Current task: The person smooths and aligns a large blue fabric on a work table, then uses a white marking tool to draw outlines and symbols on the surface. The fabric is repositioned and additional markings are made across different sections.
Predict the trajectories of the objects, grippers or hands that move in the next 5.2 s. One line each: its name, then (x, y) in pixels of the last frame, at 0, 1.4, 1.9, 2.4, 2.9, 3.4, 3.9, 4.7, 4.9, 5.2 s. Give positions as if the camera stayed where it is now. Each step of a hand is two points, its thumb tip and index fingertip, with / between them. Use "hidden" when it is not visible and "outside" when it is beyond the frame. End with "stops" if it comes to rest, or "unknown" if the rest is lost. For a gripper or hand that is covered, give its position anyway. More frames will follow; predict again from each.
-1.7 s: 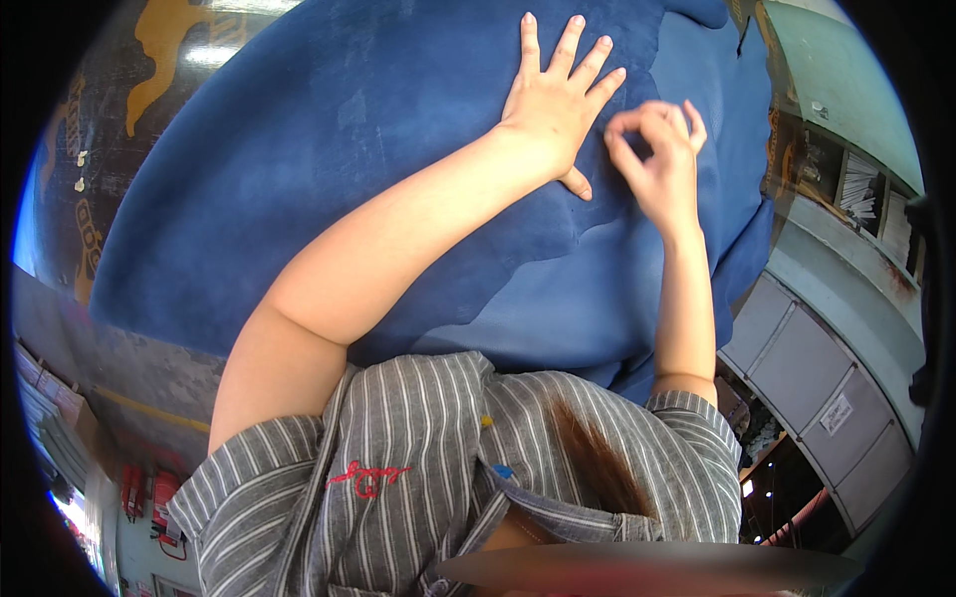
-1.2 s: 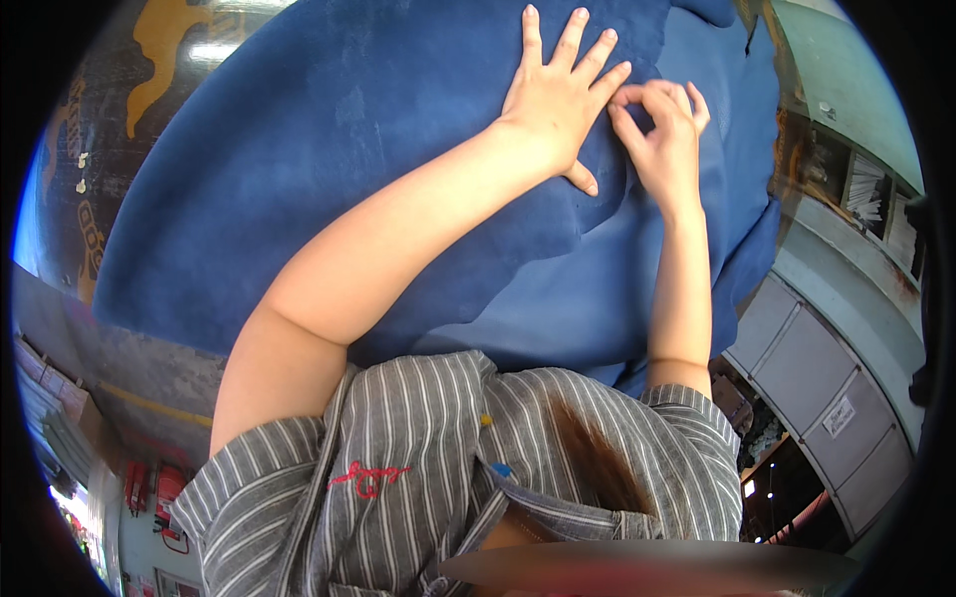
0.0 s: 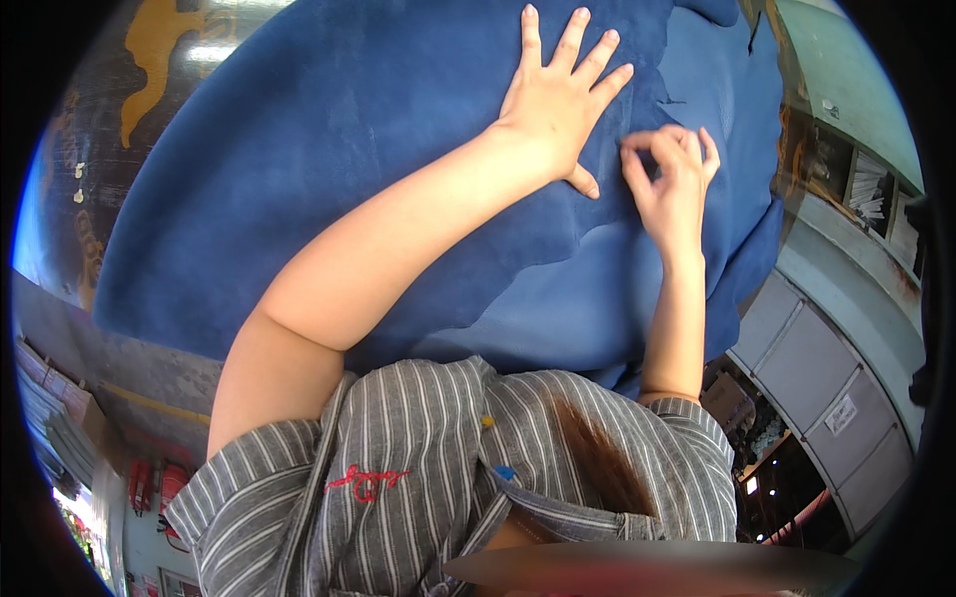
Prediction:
right hand: (627, 160)/(631, 156) (606, 180)/(609, 177) (605, 168)/(608, 166) (614, 143)/(618, 142) (612, 138)/(618, 139) (637, 111)/(643, 108) (610, 110)/(617, 112) (633, 192)/(639, 190) (698, 215)/(723, 202) (603, 253)/(634, 235)

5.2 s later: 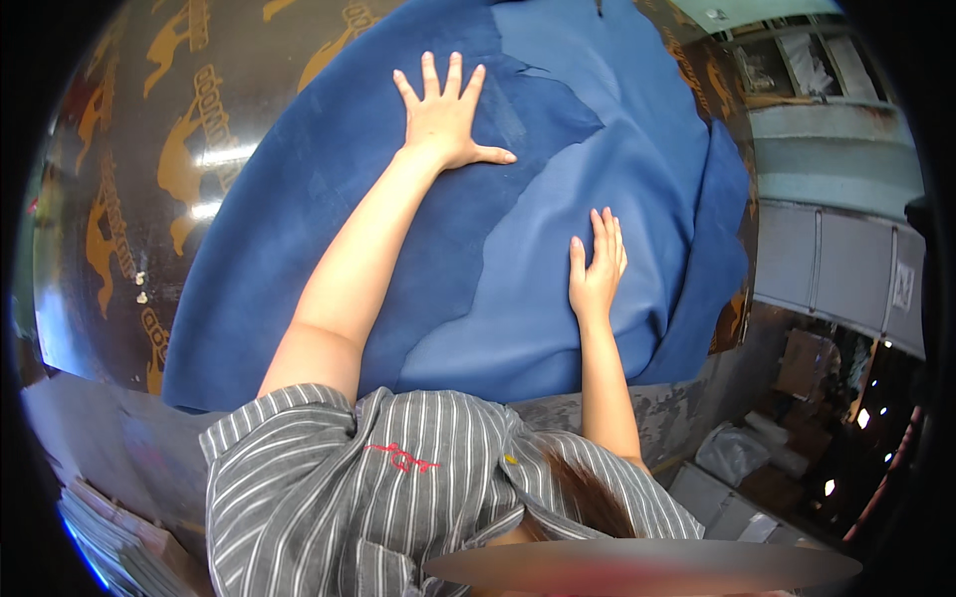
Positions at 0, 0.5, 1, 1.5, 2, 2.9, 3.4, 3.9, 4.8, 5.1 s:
left hand: (503, 160)/(480, 69) (525, 280)/(541, 239) (484, 348)/(465, 300) (477, 348)/(458, 302) (477, 343)/(456, 297) (483, 344)/(463, 296) (482, 344)/(464, 297) (481, 336)/(466, 289) (429, 195)/(404, 128) (373, 307)/(359, 232)
right hand: (573, 245)/(592, 219) (585, 224)/(610, 201) (483, 275)/(492, 217) (505, 297)/(506, 235) (498, 305)/(496, 246) (528, 202)/(541, 150) (486, 227)/(484, 171) (556, 219)/(573, 173) (546, 256)/(572, 239) (547, 247)/(572, 231)

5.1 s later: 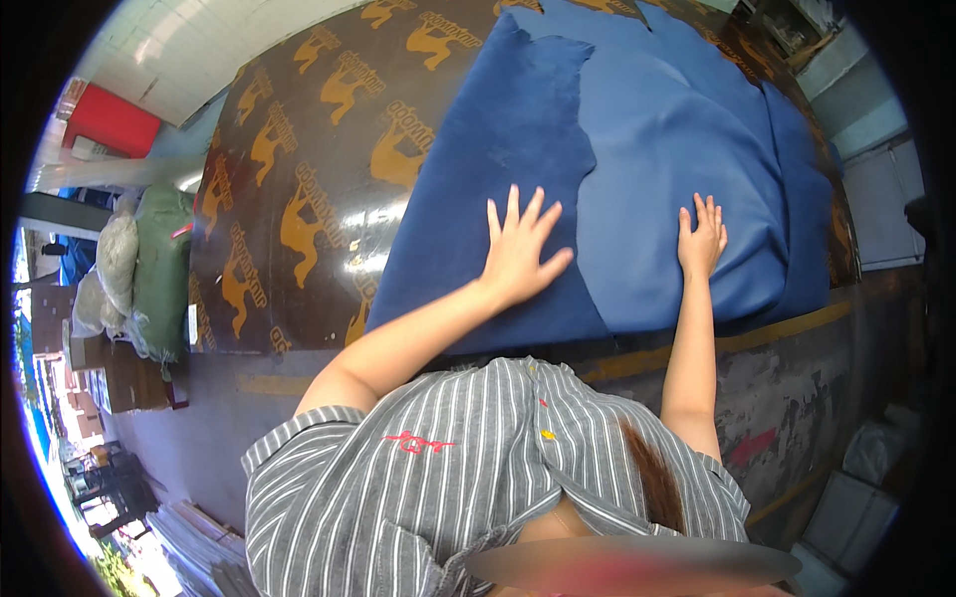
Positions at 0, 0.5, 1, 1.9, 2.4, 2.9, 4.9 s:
large blue leather hide: (612, 179) (600, 192) (470, 182) (413, 214) (439, 201) (433, 182) (421, 194)
left hand: (569, 258)/(551, 201) (502, 276)/(488, 257) (165, 173)/(189, 158) (210, 190)/(217, 181) (317, 142)/(286, 147) (287, 113)/(257, 125) unknown
right hand: (683, 210)/(697, 196) (678, 211)/(697, 197) (569, 194)/(605, 171) (483, 214)/(494, 201) (669, 229)/(677, 224) (575, 45)/(599, 39) (603, 186)/(606, 150)

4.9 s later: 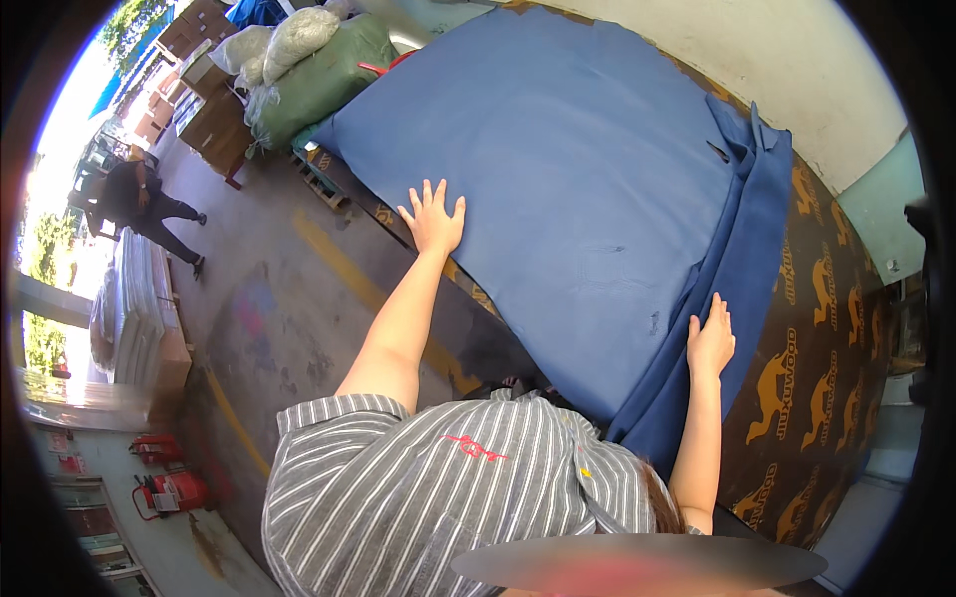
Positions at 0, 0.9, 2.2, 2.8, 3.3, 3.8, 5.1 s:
large blue leather hide: (568, 209) (568, 216) (614, 243) (649, 271) (664, 255) (661, 252) (586, 243)
right hand: (703, 321)/(726, 299) (751, 368)/(769, 359) (707, 341)/(719, 345) (869, 443)/(859, 460) (866, 401)/(856, 407) (628, 296)/(628, 297) (857, 427)/(861, 415)

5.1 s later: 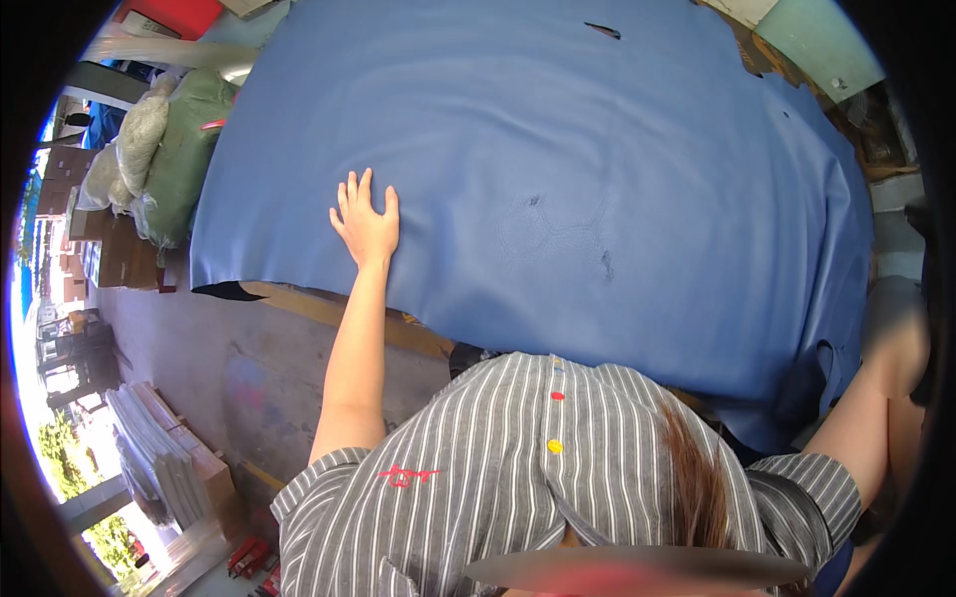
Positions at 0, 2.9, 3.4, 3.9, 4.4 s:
thin yellow marking pen: hidden (572, 186) (599, 211) (547, 248) (568, 291)
left hand: (389, 192)/(365, 173) (118, 188)/(125, 146) unknown
right hand: (871, 287)/(871, 271) (571, 170)/(555, 174) (590, 192)/(580, 201) (531, 235)/(527, 245) (561, 272)/(556, 280)

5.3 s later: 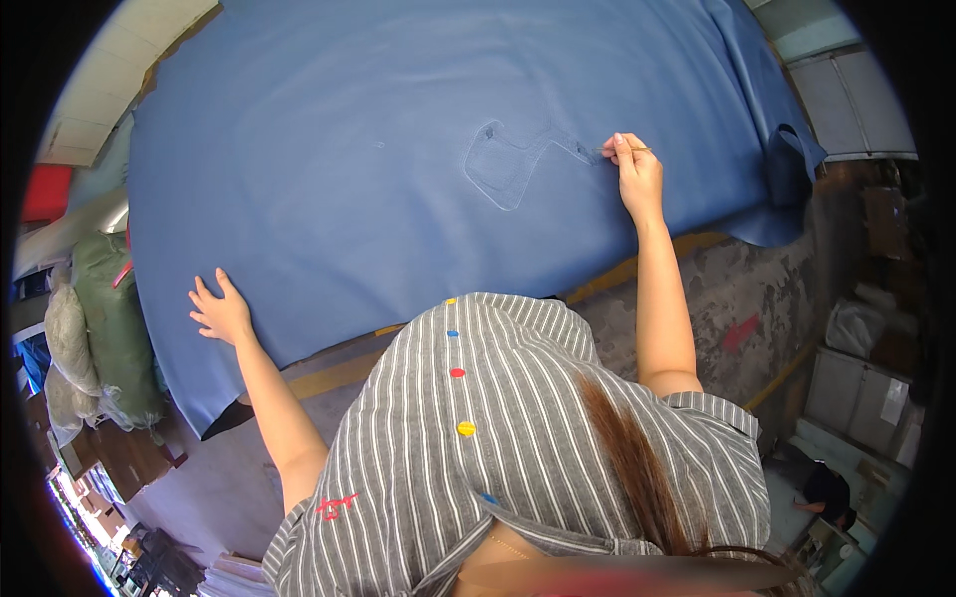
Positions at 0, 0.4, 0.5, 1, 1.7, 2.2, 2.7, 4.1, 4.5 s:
large blue leather hide: (445, 157) (445, 157) (445, 157) (445, 157) (445, 157) (445, 157) (445, 157) (387, 192) (384, 194)
thin yellow marking pen: (627, 151) (628, 146) (617, 137) (579, 81) (537, 122) (543, 139) (543, 154) (423, 159) (353, 231)
right hand: (617, 132)/(606, 147) (613, 131)/(604, 146) (603, 124)/(594, 139) (568, 70)/(562, 84) (525, 114)/(520, 126) (528, 130)/(526, 145) (528, 141)/(524, 159) (415, 172)/(402, 160) (336, 244)/(333, 249)

